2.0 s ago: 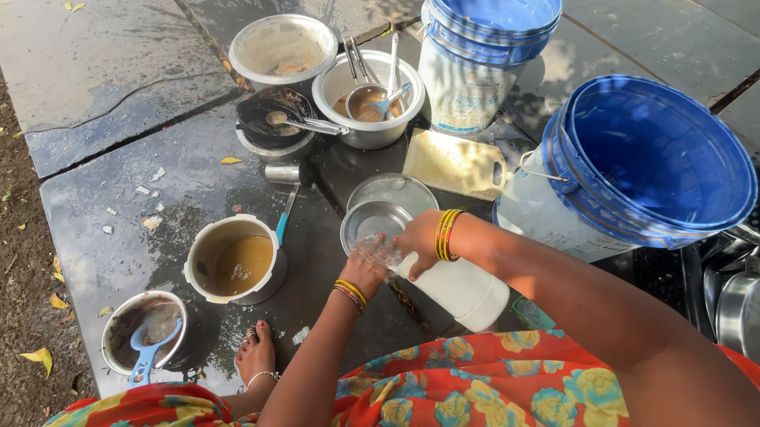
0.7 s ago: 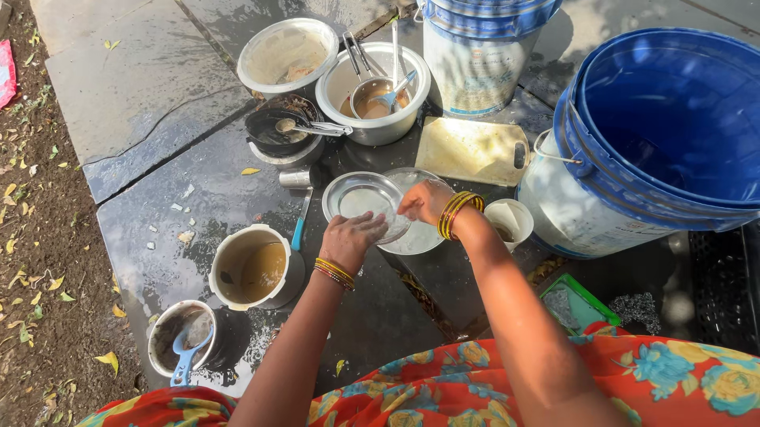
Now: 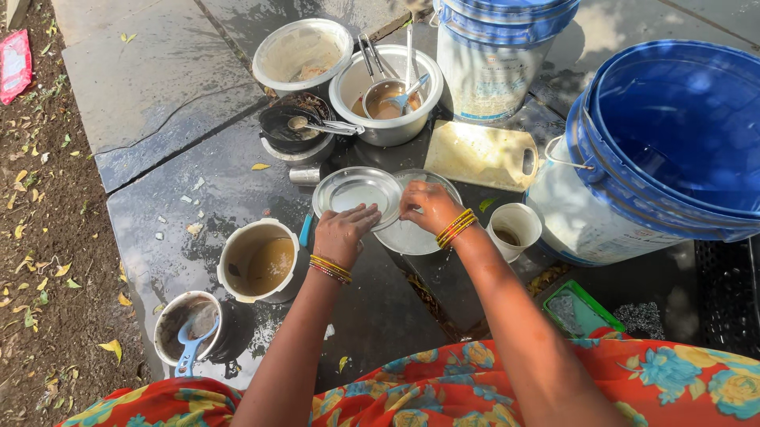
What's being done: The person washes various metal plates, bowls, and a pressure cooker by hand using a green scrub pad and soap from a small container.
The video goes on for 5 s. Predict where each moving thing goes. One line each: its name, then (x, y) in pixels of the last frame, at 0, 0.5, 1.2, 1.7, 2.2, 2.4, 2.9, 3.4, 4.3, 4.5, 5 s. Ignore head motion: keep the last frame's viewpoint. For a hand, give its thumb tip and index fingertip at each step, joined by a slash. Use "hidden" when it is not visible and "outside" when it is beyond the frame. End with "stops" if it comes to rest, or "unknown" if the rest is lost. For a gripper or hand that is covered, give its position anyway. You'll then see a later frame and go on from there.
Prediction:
small steel plate: (357, 198) (360, 203) (379, 238) (388, 218) (682, 50) (659, 137) (719, 115) outside outside outside hidden
left hand: (357, 241)/(377, 215) (356, 236)/(379, 217) (384, 226)/(386, 218) (383, 229)/(385, 215) (404, 220)/(407, 210) (405, 249)/(411, 243) (414, 253)/(420, 250) (423, 241)/(428, 235) (390, 242)/(396, 237) (380, 257)/(382, 251) (369, 294)/(371, 284)
right hand: (404, 216)/(405, 211) (404, 217)/(407, 210) (385, 211)/(372, 197) (415, 183)/(410, 180) (653, 25)/(666, 23) (639, 112)/(643, 110) (603, 174)/(605, 172) outside outside (498, 162)/(483, 150) (440, 255)/(450, 240)

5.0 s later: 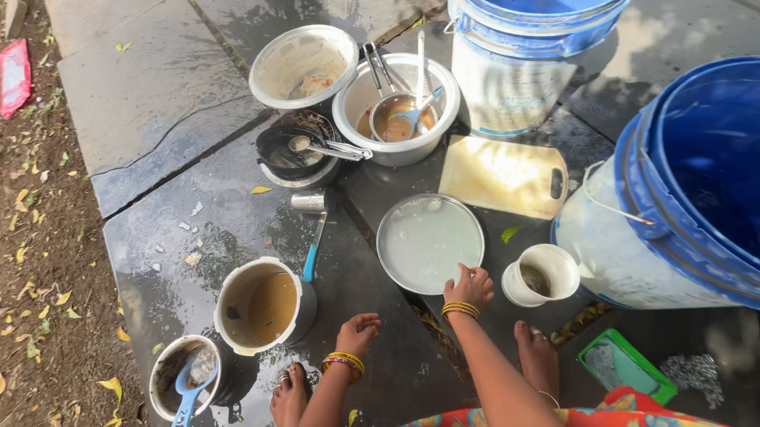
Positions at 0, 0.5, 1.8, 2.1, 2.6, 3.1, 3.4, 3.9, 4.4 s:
large rimmed steel plate: (430, 243) (437, 246) (419, 313) (419, 313) (419, 313) (419, 313) (419, 313) (419, 313) (404, 308)
small steel spoon: hidden hidden (428, 274) (437, 249) (696, 95) (735, 118) outside outside hidden
left hand: (372, 327)/(375, 315) (420, 327)/(436, 292) (419, 296)/(423, 300) (422, 267)/(426, 286) (423, 294)/(432, 275) (443, 295)/(446, 286) (431, 300)/(434, 290) (369, 303)/(356, 292) (372, 327)/(349, 314)
right hand: (451, 283)/(462, 266) (428, 262)/(429, 236) (418, 248)/(431, 262) (425, 235)/(405, 247) (682, 112)/(670, 112) (668, 195)/(662, 195) (739, 147)/(736, 139) outside (560, 308)/(548, 292)

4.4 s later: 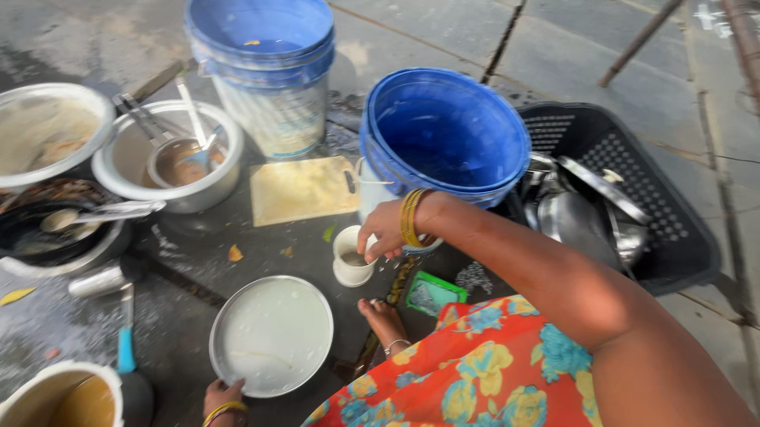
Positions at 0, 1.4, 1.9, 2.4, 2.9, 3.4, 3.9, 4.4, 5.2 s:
large rimmed steel plate: (272, 336) (246, 337) (217, 300) (212, 304) (199, 306) (198, 333) (205, 338) (216, 302) (211, 313)
left hand: (247, 372)/(217, 374) (230, 327)/(210, 314) (306, 343)/(300, 309) (288, 355)/(284, 296) (275, 357)/(295, 310) (268, 378)/(269, 342) (288, 373)/(298, 317) (291, 365)/(283, 304) (212, 328)/(173, 297)
right hand: (373, 259)/(366, 253) (290, 279)/(289, 271) (272, 259)/(270, 254) (274, 248)/(263, 242) (262, 252)/(252, 257) (263, 269)/(254, 279) (260, 273)/(249, 268) (274, 251)/(263, 237) (258, 250)/(246, 235)

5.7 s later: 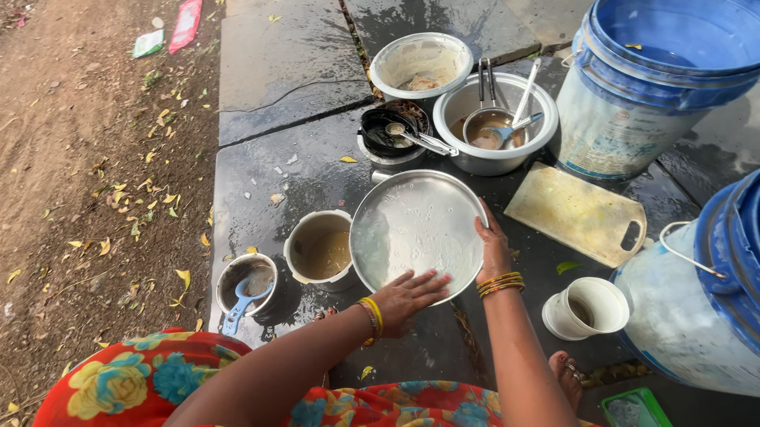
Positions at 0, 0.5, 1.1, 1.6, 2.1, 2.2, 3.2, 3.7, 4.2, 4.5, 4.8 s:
large rimmed steel plate: (419, 238) (378, 238) (330, 218) (313, 200) (367, 202) (387, 213) (413, 241) (459, 226) (456, 231) (451, 220) (414, 229)
white plastic jar: (584, 308) (584, 308) (584, 308) (581, 318) (504, 315) (446, 319) outside hidden hidden hidden outside
left hand: (418, 331)/(444, 290) (364, 276)/(365, 271) (303, 206)/(297, 197) (266, 195)/(273, 200) (379, 246)/(392, 230) (397, 260)/(416, 244) (390, 233)/(389, 233) (444, 250)/(430, 243) (447, 254)/(435, 245) (440, 257)/(434, 235) (386, 220)/(380, 209)
right hand: (475, 216)/(475, 198) (433, 211)/(422, 209) (466, 198)/(465, 197) (551, 311)/(581, 298) (495, 258)/(509, 251) (450, 260)/(466, 254) (759, 268)/outside (554, 343)/(563, 362) (553, 347)/(561, 369) (550, 349)/(558, 369) (556, 346)/(567, 362)

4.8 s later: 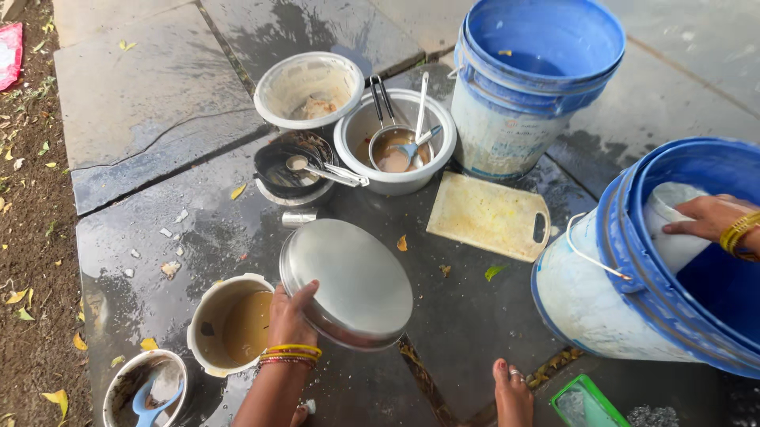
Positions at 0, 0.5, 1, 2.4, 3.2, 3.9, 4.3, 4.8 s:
large rimmed steel plate: (347, 283) (330, 263) (328, 286) (353, 304) (342, 336) (310, 313) (334, 322) (319, 294)
white plastic jar: (674, 225) (674, 312) (449, 370) (490, 339) stops
left hand: (314, 283)/(304, 268) (351, 325)/(370, 306) (353, 348)/(366, 332) (381, 381)/(413, 356) (300, 284)/(303, 277) (239, 282)/(250, 287) (277, 280)/(292, 285) (238, 269)/(250, 277)
right hand: (501, 354)/(512, 363) (657, 294)/(668, 255) (460, 344)/(472, 325) (421, 274)/(414, 263) (397, 249)/(382, 254) (505, 294)/(500, 284) (394, 249)/(378, 255) (494, 253)/(484, 251)

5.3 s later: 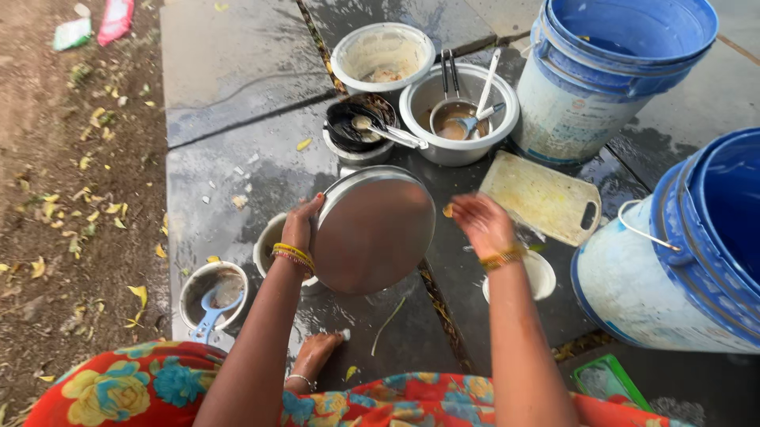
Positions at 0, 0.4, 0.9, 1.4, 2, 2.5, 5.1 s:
large rimmed steel plate: (372, 230) (384, 205) (392, 249) (387, 269) (423, 221) outside hidden
left hand: (318, 196)/(327, 205) (305, 182)/(321, 184) (334, 234)/(337, 201) (353, 234)/(363, 207) (388, 212)/(417, 185) (401, 200)/(413, 179) (397, 261)/(398, 249)
right hand: (483, 196)/(468, 199) (466, 193)/(456, 191) (543, 229)/(530, 227) (535, 237)/(523, 231) (460, 198)/(453, 174) outside outside

